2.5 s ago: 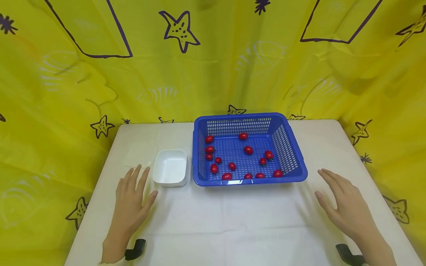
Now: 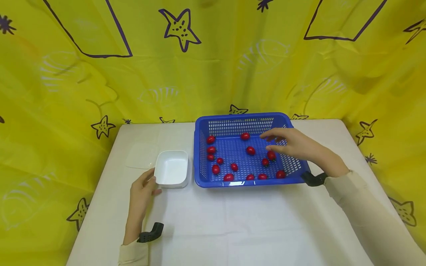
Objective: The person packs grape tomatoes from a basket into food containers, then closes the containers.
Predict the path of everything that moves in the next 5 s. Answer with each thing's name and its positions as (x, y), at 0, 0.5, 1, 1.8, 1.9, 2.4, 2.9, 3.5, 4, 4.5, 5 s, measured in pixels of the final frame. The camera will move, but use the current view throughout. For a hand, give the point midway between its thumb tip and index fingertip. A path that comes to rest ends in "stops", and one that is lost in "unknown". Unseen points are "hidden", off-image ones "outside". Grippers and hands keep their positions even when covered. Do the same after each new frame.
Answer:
red grape tomato: (250, 151) (250, 151) (250, 151) (250, 151) (249, 151) (249, 151) (246, 147) (237, 144) (224, 144) (206, 146) (188, 151)
right hand: (267, 145) (257, 142) (254, 144) (252, 152) (252, 152) (250, 153) (248, 150) (238, 147) (224, 147) (207, 150) (188, 155)

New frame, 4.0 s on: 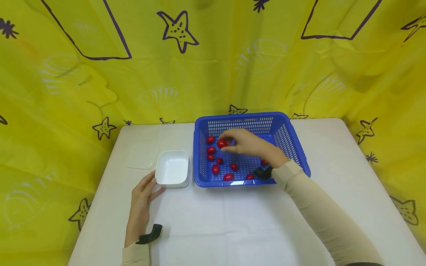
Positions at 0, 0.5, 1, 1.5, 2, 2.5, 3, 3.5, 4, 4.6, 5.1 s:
red grape tomato: (222, 144) (205, 146) (187, 151) (171, 156) (163, 164) (162, 162) (165, 166) (163, 171) stops
right hand: (223, 147) (206, 149) (187, 155) (172, 159) (163, 166) (162, 162) (168, 168) (168, 174) (167, 173) (165, 168) (169, 164)

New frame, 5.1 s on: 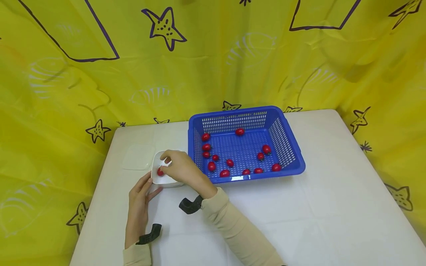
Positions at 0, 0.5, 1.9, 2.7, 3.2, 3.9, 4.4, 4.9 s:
red grape tomato: (229, 163) (229, 163) (229, 163) (230, 164) (229, 162) (226, 161) (221, 157) (214, 156)
right hand: (163, 164) (178, 157) (229, 156) (231, 165) (232, 165) (230, 165) (224, 162) (217, 159)

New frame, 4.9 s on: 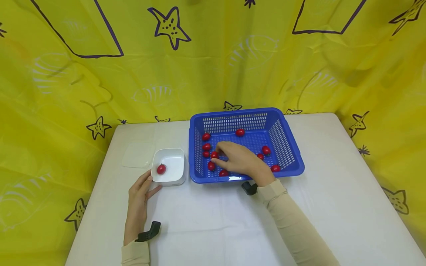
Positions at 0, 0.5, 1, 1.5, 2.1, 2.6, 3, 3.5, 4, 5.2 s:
red grape tomato: (214, 155) (204, 154) (186, 157) (171, 160) (160, 161) (157, 167) hidden hidden hidden hidden
right hand: (217, 159) (206, 158) (189, 161) (174, 163) (163, 163) (161, 168) (162, 167) (162, 167) (162, 168) (160, 165)

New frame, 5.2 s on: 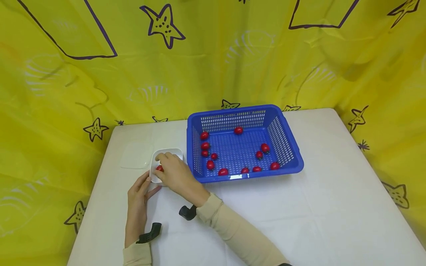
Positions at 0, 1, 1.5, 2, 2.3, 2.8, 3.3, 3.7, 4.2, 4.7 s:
right hand: (157, 166) (190, 157) (210, 162) (219, 167) (221, 169) (222, 172) (223, 173) (222, 174) (220, 172) (218, 169)

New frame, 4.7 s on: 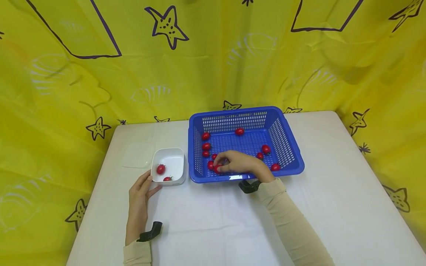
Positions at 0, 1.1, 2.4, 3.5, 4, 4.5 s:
red grape tomato: (218, 168) (210, 157) (173, 165) (157, 167) (158, 169) (157, 176)
right hand: (219, 170) (213, 158) (175, 166) (158, 166) (160, 168) (161, 174)

